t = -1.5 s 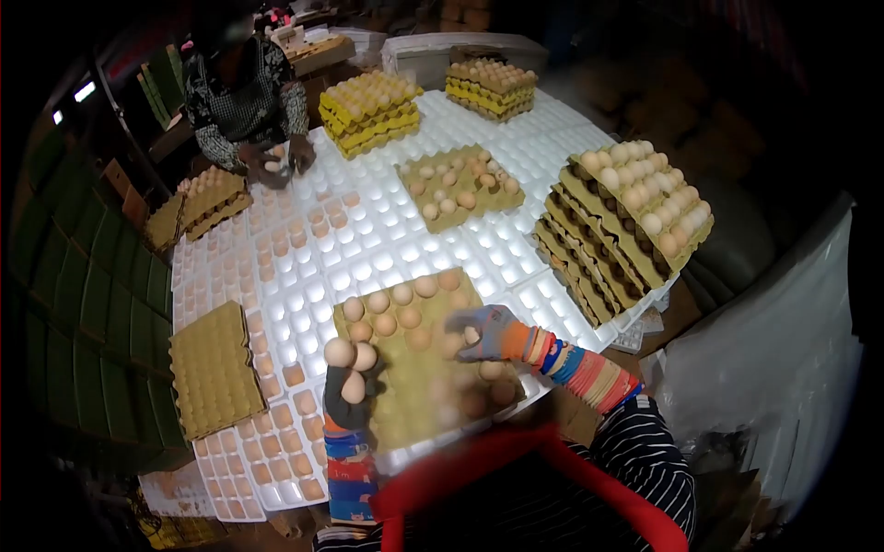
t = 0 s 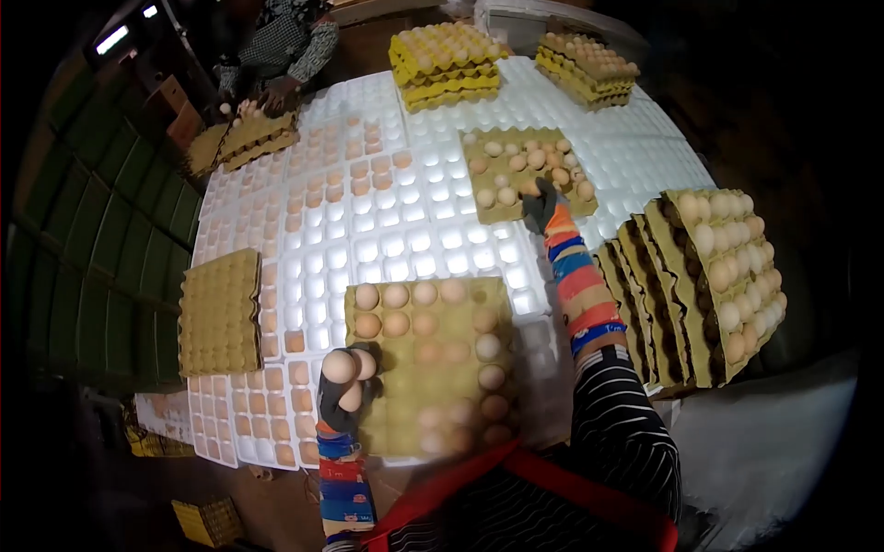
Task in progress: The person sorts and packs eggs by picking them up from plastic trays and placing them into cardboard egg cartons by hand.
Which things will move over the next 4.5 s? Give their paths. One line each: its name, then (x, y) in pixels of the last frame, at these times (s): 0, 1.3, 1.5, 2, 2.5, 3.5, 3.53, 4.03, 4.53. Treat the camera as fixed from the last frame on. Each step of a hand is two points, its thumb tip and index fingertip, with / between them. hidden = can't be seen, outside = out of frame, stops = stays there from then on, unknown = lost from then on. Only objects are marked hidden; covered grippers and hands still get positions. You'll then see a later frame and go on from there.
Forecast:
handful of three eggs: (348, 373) (348, 367) (345, 373) (240, 460) hidden hidden hidden hidden hidden
handful of eggs: hidden (492, 342) (474, 339) (385, 387) (311, 386) hidden hidden hidden hidden
handful of brown eggs: hidden hidden hidden hidden hidden (352, 319) (352, 319) (335, 337) (327, 315)
handful of brown eggs: hidden hidden hidden hidden hidden (418, 356) (420, 357) (434, 322) (443, 276)
left hand: (338, 370)/(357, 352) (332, 363)/(360, 346) (341, 381)/(358, 353) (247, 463)/(239, 454) (265, 449)/(262, 436) (342, 374)/(339, 349) (352, 363)/(349, 334) (350, 324)/(345, 310) (337, 311)/(345, 284)
right hand: (526, 192)/(534, 186) (495, 352)/(485, 327) (475, 358)/(463, 332) (387, 411)/(382, 382) (323, 405)/(320, 379) (417, 365)/(413, 339) (420, 371)/(415, 343) (423, 337)/(419, 316) (434, 309)/(430, 281)

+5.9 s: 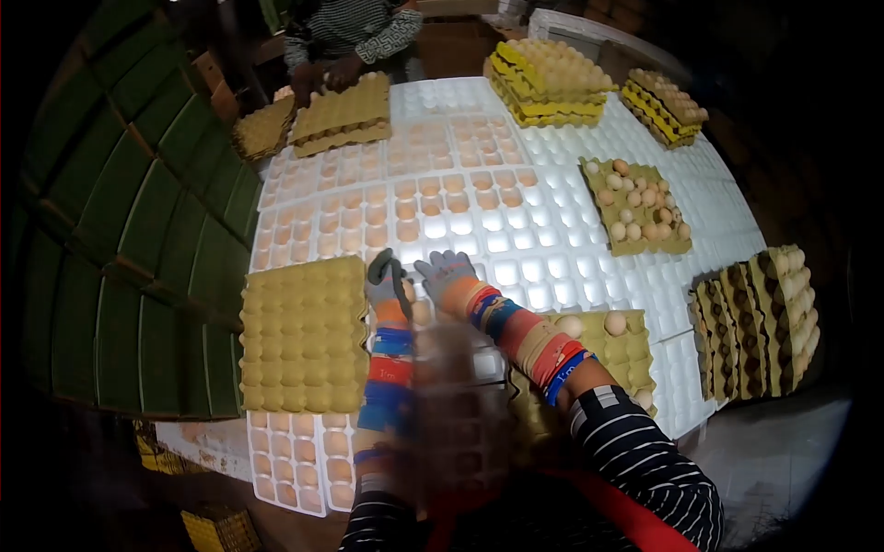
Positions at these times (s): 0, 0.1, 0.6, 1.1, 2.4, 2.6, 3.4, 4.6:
handful of eggs: hidden hidden (613, 323) hidden (679, 408) (683, 406) (481, 276) hidden
handful of eggs: hidden hidden hidden hidden (602, 462) (603, 455) (425, 282) hidden
left hand: (392, 261)/(388, 251) (405, 252)/(399, 240) (418, 315)/(415, 306) (574, 350)/(582, 318) (601, 463)/(597, 437) (616, 466)/(618, 427) (438, 289)/(412, 275) (566, 354)/(583, 330)
right hand: (427, 284)/(422, 267) (441, 278)/(436, 257) (615, 341)/(612, 314) (638, 408)/(648, 385) (684, 414)/(673, 398) (692, 402)/(676, 394) (481, 290)/(484, 262) (665, 405)/(660, 388)

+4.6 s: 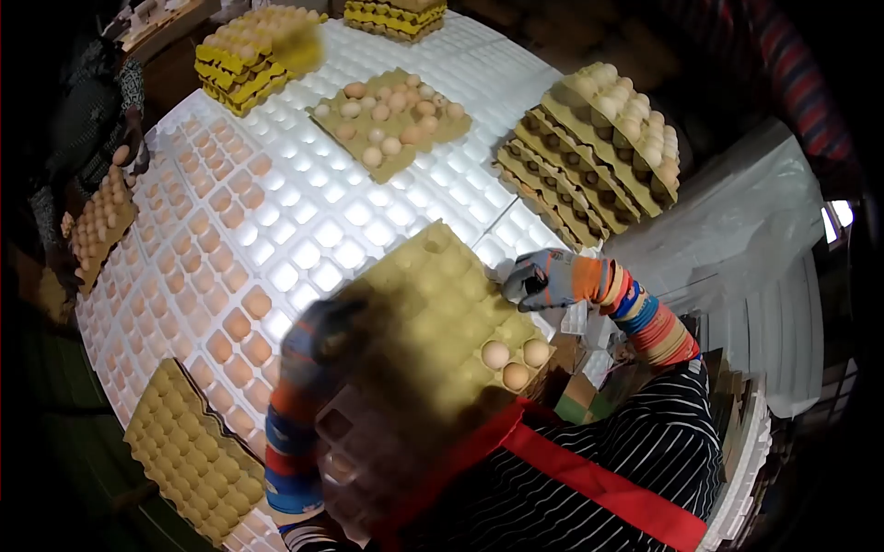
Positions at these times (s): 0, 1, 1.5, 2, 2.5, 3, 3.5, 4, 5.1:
cardboard egg tray: (435, 328) (435, 328) (435, 328) (435, 328) (313, 357) (183, 456) stops
handful of brown eggs: (515, 362) (520, 364) (282, 270) (294, 265) stops
left hand: (360, 338)/(359, 305) (316, 425)/(295, 406) (281, 337)/(270, 328) (429, 447)/(383, 436) (328, 496)/(287, 504) (195, 531)/(182, 529) (293, 503)/(260, 497) (442, 445)/(424, 436) (393, 414)/(368, 385)
right hand: (522, 306)/(507, 291) (533, 377)/(507, 361) (273, 274)/(273, 257) (414, 239)/(410, 208) (405, 324)/(382, 290) (194, 444)/(189, 403) (348, 370)/(327, 357) (454, 431)/(446, 429) (440, 401)/(418, 384)

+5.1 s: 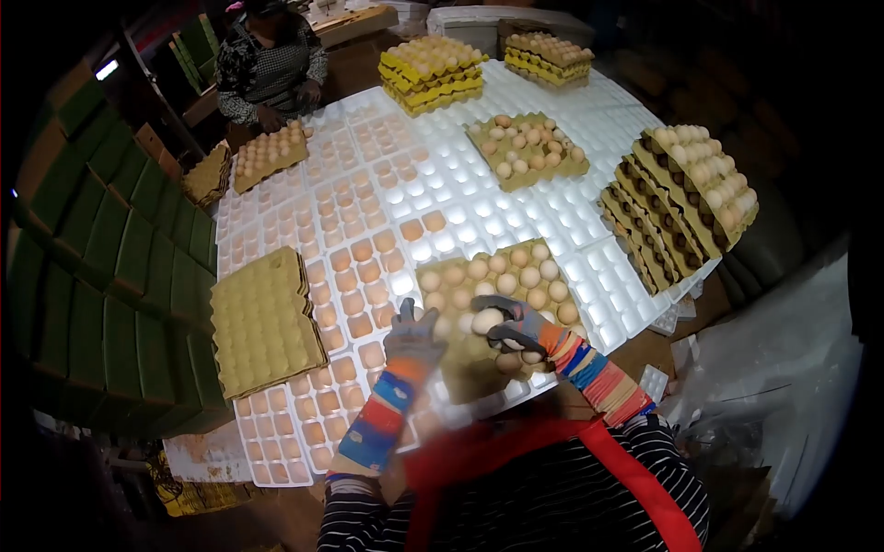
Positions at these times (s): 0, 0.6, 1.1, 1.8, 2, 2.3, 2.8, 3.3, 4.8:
handful of pale eggs: (488, 322) (480, 230) hidden hidden hidden hidden hidden hidden hidden
handful of pale eggs: (439, 328) (434, 242) hidden hidden hidden hidden hidden hidden hidden
handful of eggs: hidden hidden hidden hidden hidden (480, 257) (501, 247) (494, 265) (425, 170)
left hand: (446, 344)/(438, 312) (445, 248)/(429, 232) (449, 195)/(448, 191) (427, 255)/(428, 241) (449, 304)/(442, 273) (443, 315)/(434, 292) (475, 308)/(467, 284) (436, 294)/(427, 268) (397, 181)/(402, 169)
right hand: (484, 337)/(475, 320) (479, 244)/(481, 224) (482, 200)/(475, 189) (490, 251)/(484, 240) (482, 274)/(476, 260) (484, 259)/(483, 246) (504, 243)/(489, 242) (494, 260)/(478, 247) (427, 172)/(421, 163)

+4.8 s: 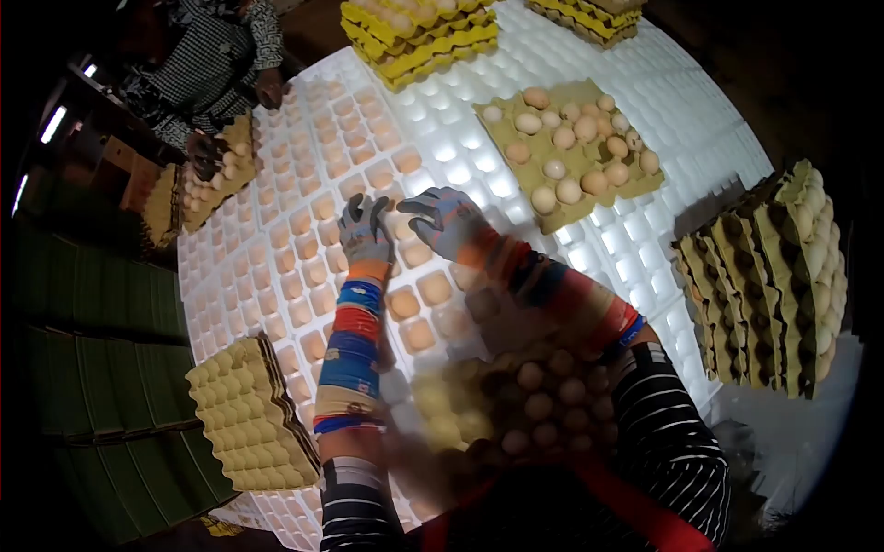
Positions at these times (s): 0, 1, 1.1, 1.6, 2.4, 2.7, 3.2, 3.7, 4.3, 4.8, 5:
handful of eggs: hidden hidden hidden (514, 432) (492, 332) (483, 296) hidden hidden hidden hidden hidden
handful of eggs: hidden hidden hidden (601, 379) (584, 315) (576, 291) hidden hidden hidden hidden hidden
handful of eggs: hidden hidden hidden hidden hidden hidden hidden hidden hidden (658, 384) (619, 431)
handful of pale eggs: hidden hidden hidden hidden hidden hidden hidden hidden hidden (549, 440) (516, 445)
left hand: (374, 218)/(381, 197) (517, 397)/(512, 366) (545, 417)/(543, 378) (510, 449)/(503, 390) (528, 457)/(515, 424) (510, 311)/(476, 282) (475, 186)/(467, 172) (457, 157)/(455, 136) (490, 398)/(502, 372) (553, 450)/(557, 421) (503, 449)/(522, 424)
right hand: (416, 225)/(404, 208) (587, 398)/(589, 380) (569, 404)/(573, 392) (584, 427)/(579, 390) (585, 359)/(608, 330) (575, 317)/(584, 273) (512, 201)/(508, 192) (468, 138)/(460, 134) (595, 325)/(583, 312) (675, 381)/(656, 365) (624, 423)/(620, 411)

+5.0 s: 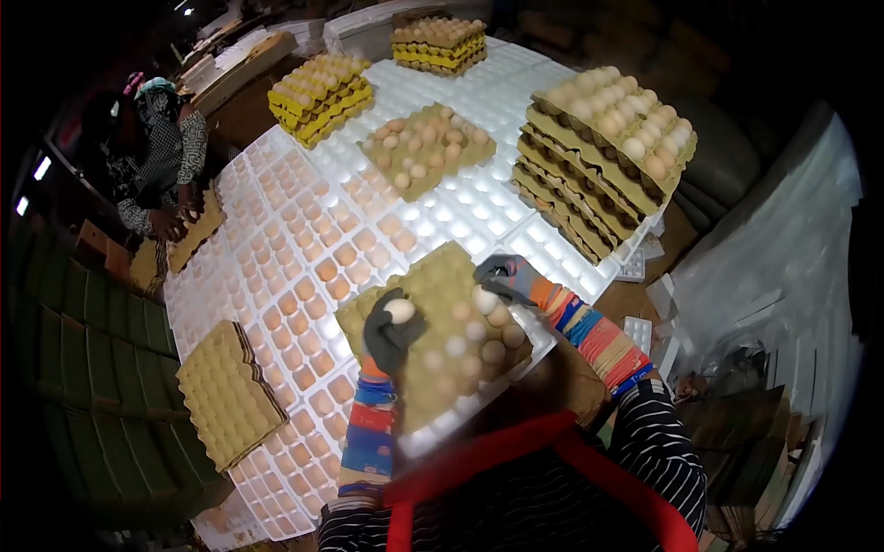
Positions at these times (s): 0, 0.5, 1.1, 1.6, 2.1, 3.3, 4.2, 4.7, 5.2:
handful of eggs: (488, 294) (480, 297) (478, 276) (477, 295) (471, 332) hidden hidden hidden hidden
handful of pale eggs: (399, 312) (470, 333) (435, 348) (443, 351) hidden hidden hidden hidden hidden
brown egg: hidden hidden hidden hidden hidden (499, 315) (499, 315) (495, 319) (525, 313)
left hand: (387, 311)/(400, 296) (487, 341)/(464, 310) (446, 350)/(405, 330) (461, 353)/(419, 325) (458, 355)/(446, 335) (445, 234)/(433, 223) (438, 264)/(431, 248) (492, 352)/(472, 331) (489, 372)/(478, 347)
right hand: (484, 282)/(479, 278) (482, 308)/(472, 289) (475, 299)/(464, 291) (475, 290)/(454, 286) (478, 337)/(472, 321) (468, 193)/(461, 184) (529, 305)/(517, 286) (501, 328)/(483, 314) (511, 308)/(504, 306)

